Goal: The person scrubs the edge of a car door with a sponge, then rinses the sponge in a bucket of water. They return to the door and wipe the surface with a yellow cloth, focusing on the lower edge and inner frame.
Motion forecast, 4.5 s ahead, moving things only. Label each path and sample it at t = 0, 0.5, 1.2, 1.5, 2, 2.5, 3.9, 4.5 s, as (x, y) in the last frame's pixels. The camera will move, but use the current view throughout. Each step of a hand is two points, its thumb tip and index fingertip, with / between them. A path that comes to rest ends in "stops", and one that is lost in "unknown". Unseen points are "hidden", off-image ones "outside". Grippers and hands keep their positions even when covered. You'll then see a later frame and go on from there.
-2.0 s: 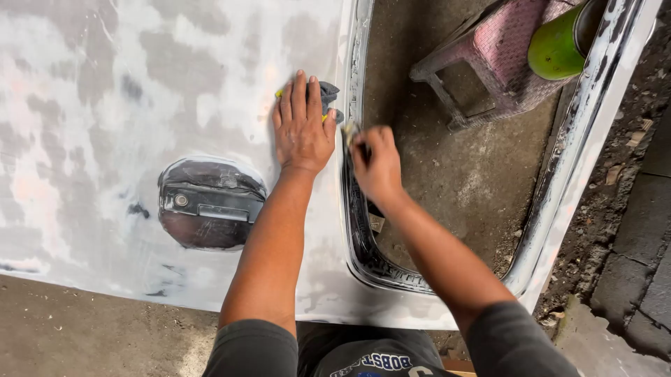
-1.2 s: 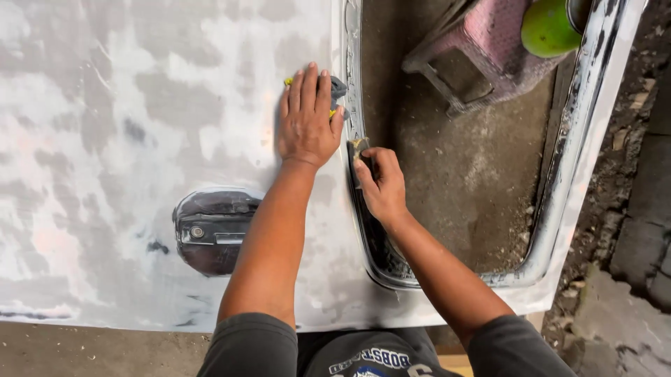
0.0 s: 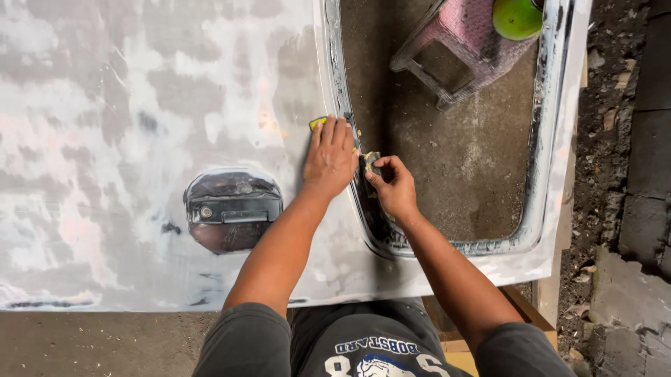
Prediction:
yellow cloth: (321, 127) (341, 195) (417, 264) (378, 262) (472, 261) (379, 252) outside outside
dark gray sanding sponge: (371, 168) (399, 215) (472, 260) (469, 256) (497, 246) (451, 255) outside outside
left hand: (356, 154)/(347, 125) (376, 218)/(364, 192) (450, 273)/(438, 260) (413, 270)/(400, 255) (483, 276)/(481, 257) (397, 267)/(390, 251) outside outside
right hand: (367, 174)/(376, 167) (397, 222)/(404, 216) (472, 265)/(477, 258) (471, 257)/(475, 253) (500, 246)/(506, 243) (453, 257)/(459, 252) outside outside

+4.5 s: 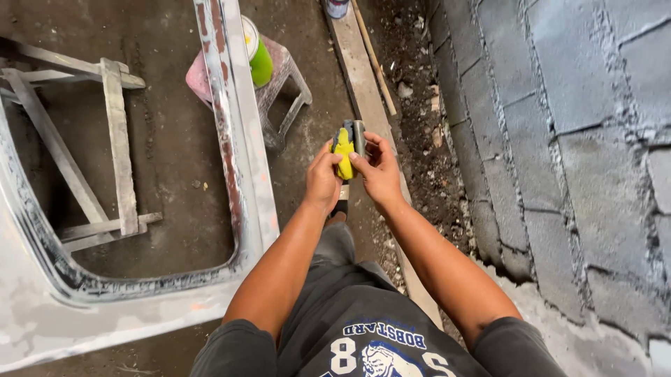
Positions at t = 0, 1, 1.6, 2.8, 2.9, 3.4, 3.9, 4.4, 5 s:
yellow cloth: (343, 153) outside outside outside outside outside outside outside outside
dark gray sanding sponge: (359, 139) outside outside outside outside outside outside outside outside
left hand: (336, 155)/(341, 134) outside outside outside outside outside outside outside outside
right hand: (353, 155)/(363, 135) outside outside outside outside outside outside outside outside

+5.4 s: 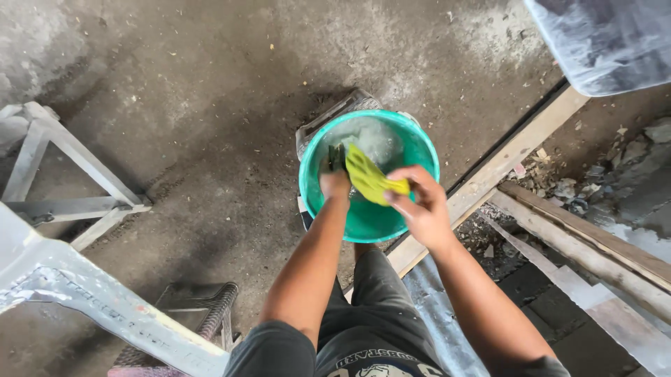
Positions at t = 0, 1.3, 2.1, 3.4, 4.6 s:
yellow cloth: (372, 178) (373, 161) (350, 177) (128, 354) (69, 333)
dark gray sanding sponge: (337, 157) (332, 161) (365, 194) (158, 363) (154, 352)
left hand: (337, 164)/(331, 153) (332, 163)/(326, 157) (357, 198)/(352, 186) (159, 366)/(156, 365) (168, 343)/(156, 356)
right hand: (386, 194)/(388, 180) (393, 166)/(397, 163) (369, 162)/(365, 166) (141, 342)/(135, 346) (72, 313)/(73, 323)

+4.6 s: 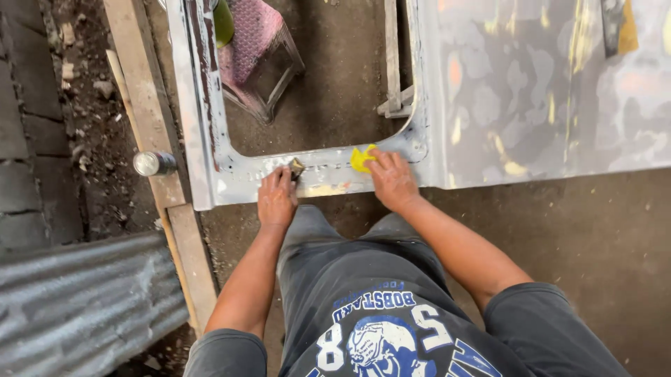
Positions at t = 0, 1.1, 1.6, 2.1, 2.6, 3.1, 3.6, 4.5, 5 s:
yellow cloth: (364, 158) (394, 159) (404, 152) stops
dark gray sanding sponge: (295, 169) (342, 178) (349, 180) (376, 181) (376, 179) (394, 186) (405, 182) (329, 180) (324, 179)
left hand: (295, 186)/(290, 168) (330, 194)/(339, 180) (337, 197)/(347, 184) (361, 197)/(372, 185) (363, 194)/(372, 185) (377, 201)/(388, 190) (388, 198)/(394, 188) (318, 198)/(326, 184) (316, 197)/(327, 182)
right hand: (377, 174)/(369, 165) (404, 174)/(397, 163) (411, 166)/(410, 151) (419, 165)/(419, 148) stops

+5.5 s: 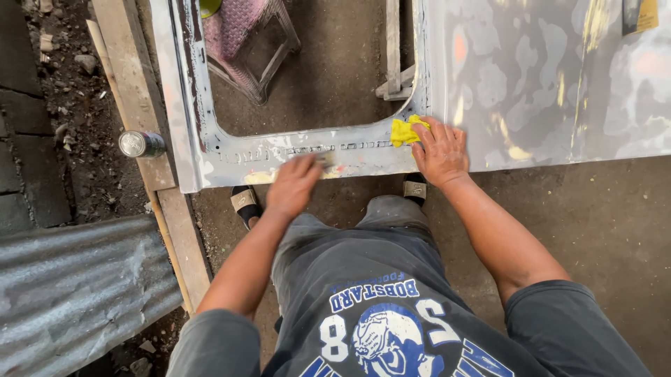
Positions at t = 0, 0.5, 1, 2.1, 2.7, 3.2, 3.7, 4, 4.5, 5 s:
dark gray sanding sponge: (322, 160) (358, 160) (394, 162) (379, 132) (382, 133) (337, 134) (349, 156) (399, 160) (409, 156) (408, 158)
left hand: (307, 178)/(320, 165) (339, 172)/(354, 163) (376, 178)/(386, 167) (364, 146)/(371, 132) (365, 146)/(376, 135) (323, 152)/(333, 139) (333, 173)/(345, 157) (380, 174)/(392, 162) (394, 172)/(401, 163) (389, 174)/(398, 162)

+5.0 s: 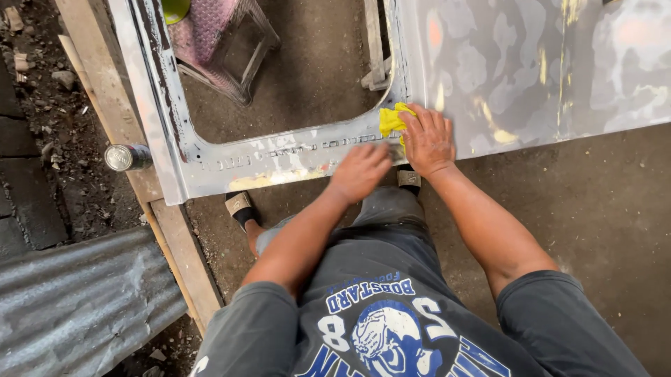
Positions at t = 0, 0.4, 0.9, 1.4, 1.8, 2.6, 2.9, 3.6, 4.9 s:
dark gray sanding sponge: (393, 153) (323, 162) (310, 160) (352, 161) (363, 160) (350, 163) (338, 159) (380, 155) (366, 153)
left hand: (375, 171)/(384, 157) (306, 181)/(319, 165) (300, 181)/(312, 163) (335, 176)/(348, 164) (348, 182)/(359, 168) (331, 182)/(345, 166) (321, 179)/(335, 162) (366, 172)/(375, 157) (353, 171)/(364, 154)

